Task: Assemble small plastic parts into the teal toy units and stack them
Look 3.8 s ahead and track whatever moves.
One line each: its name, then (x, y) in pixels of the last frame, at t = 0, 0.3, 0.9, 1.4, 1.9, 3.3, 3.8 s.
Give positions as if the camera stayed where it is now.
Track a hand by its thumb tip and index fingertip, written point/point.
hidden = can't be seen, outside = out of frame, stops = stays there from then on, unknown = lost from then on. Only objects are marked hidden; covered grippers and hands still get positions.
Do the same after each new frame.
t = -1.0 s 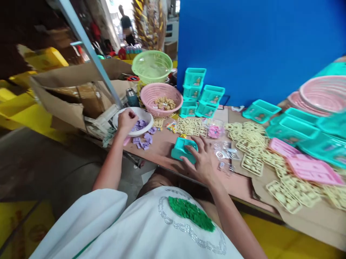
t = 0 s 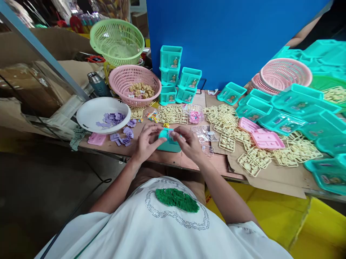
left hand: (168, 139)/(163, 129) (178, 146)/(168, 129) (181, 145)/(168, 130) (180, 145)/(168, 130) (177, 142)/(169, 130) (173, 152)/(171, 130) (176, 155)/(172, 127)
right hand: (170, 132)/(171, 138) (173, 134)/(175, 138) (174, 134)/(175, 138) (174, 134)/(176, 137) (172, 134)/(172, 138) (170, 137)/(170, 136) (178, 148)/(179, 126)

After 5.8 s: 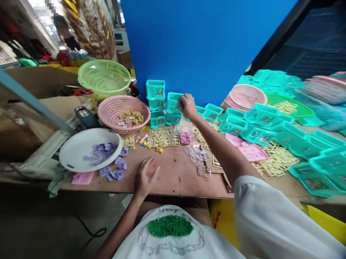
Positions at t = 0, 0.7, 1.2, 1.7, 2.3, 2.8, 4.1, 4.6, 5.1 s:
teal toy house unit: (175, 102) (165, 169) (165, 175) (163, 179) (169, 165) (168, 165) (167, 165) (169, 168) (171, 173)
left hand: (158, 168)/(155, 158) (113, 149)/(106, 151) (106, 138)/(102, 138) (157, 165)/(157, 161) (178, 174)/(162, 157) (177, 174)/(162, 159) (176, 173)/(162, 159) (175, 174)/(162, 157) (169, 167)/(167, 160)
right hand: (181, 101)/(178, 102) (169, 154)/(168, 155) (173, 163)/(168, 160) (163, 170)/(157, 169) (169, 162)/(172, 165) (169, 163)/(171, 167) (170, 164)/(170, 164) (170, 159)/(171, 159) (170, 182)/(169, 158)

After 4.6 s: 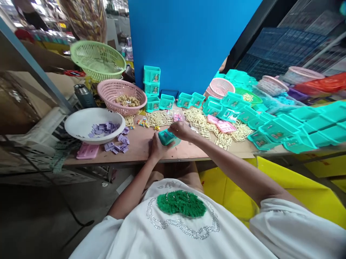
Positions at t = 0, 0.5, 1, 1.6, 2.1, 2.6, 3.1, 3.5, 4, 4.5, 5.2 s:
teal toy house unit: (168, 137) (170, 140) (167, 139) (159, 138) (160, 139) (164, 142) (199, 90) (193, 89) stops
teal toy house unit: (167, 102) (167, 102) (167, 102) (167, 102) (167, 102) (167, 102) (167, 102) (167, 102) (166, 100) (172, 121) (164, 143)
left hand: (173, 142)/(161, 131) (169, 136)/(167, 132) (167, 143)/(159, 128) (161, 146)/(154, 129) (161, 146)/(153, 129) (164, 146)/(155, 128) (165, 141)/(162, 128) (165, 144)/(162, 132) (166, 145)/(165, 133) unknown
right hand: (170, 129)/(170, 131) (171, 145)/(168, 130) (168, 142)/(166, 127) (160, 145)/(157, 138) (163, 135)/(157, 133) (171, 136)/(170, 132) (203, 89)/(202, 90) (199, 87)/(195, 86) (169, 100)/(167, 99) (172, 112)/(170, 113) (112, 135)/(108, 136)

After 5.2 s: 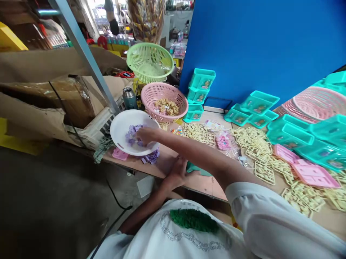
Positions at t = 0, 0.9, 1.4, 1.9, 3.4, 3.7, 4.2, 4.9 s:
teal toy house unit: (197, 168) (214, 172) (208, 164) (205, 164) stops
left hand: (198, 173)/(194, 154) (196, 151)/(192, 148) (211, 171)/(200, 151) (213, 173)/(200, 152) (212, 173)/(199, 152) stops
right hand: (144, 143)/(139, 142) (197, 155)/(198, 156) (207, 160)/(215, 165) (208, 161)/(211, 166) (202, 162)/(211, 162) (201, 161)/(213, 163) (206, 162)/(211, 163) (204, 162)/(211, 163)

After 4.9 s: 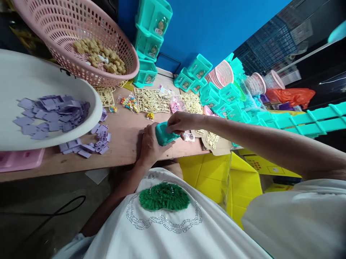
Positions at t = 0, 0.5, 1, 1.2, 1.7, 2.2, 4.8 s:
teal toy house unit: (167, 134) (166, 133) (166, 134) (165, 134) (164, 135) (164, 135) (161, 139)
left hand: (170, 141)/(159, 124) (171, 142)/(160, 125) (171, 142)/(160, 125) (171, 141)/(160, 125) (172, 141)/(160, 125) (173, 139)/(160, 126) (162, 140)/(148, 118)
right hand: (167, 133)/(174, 132) (164, 134)/(174, 134) (165, 134)/(173, 133) (169, 131)/(172, 134) (169, 130)/(171, 136) (167, 130)/(168, 135) (187, 65)/(167, 74)

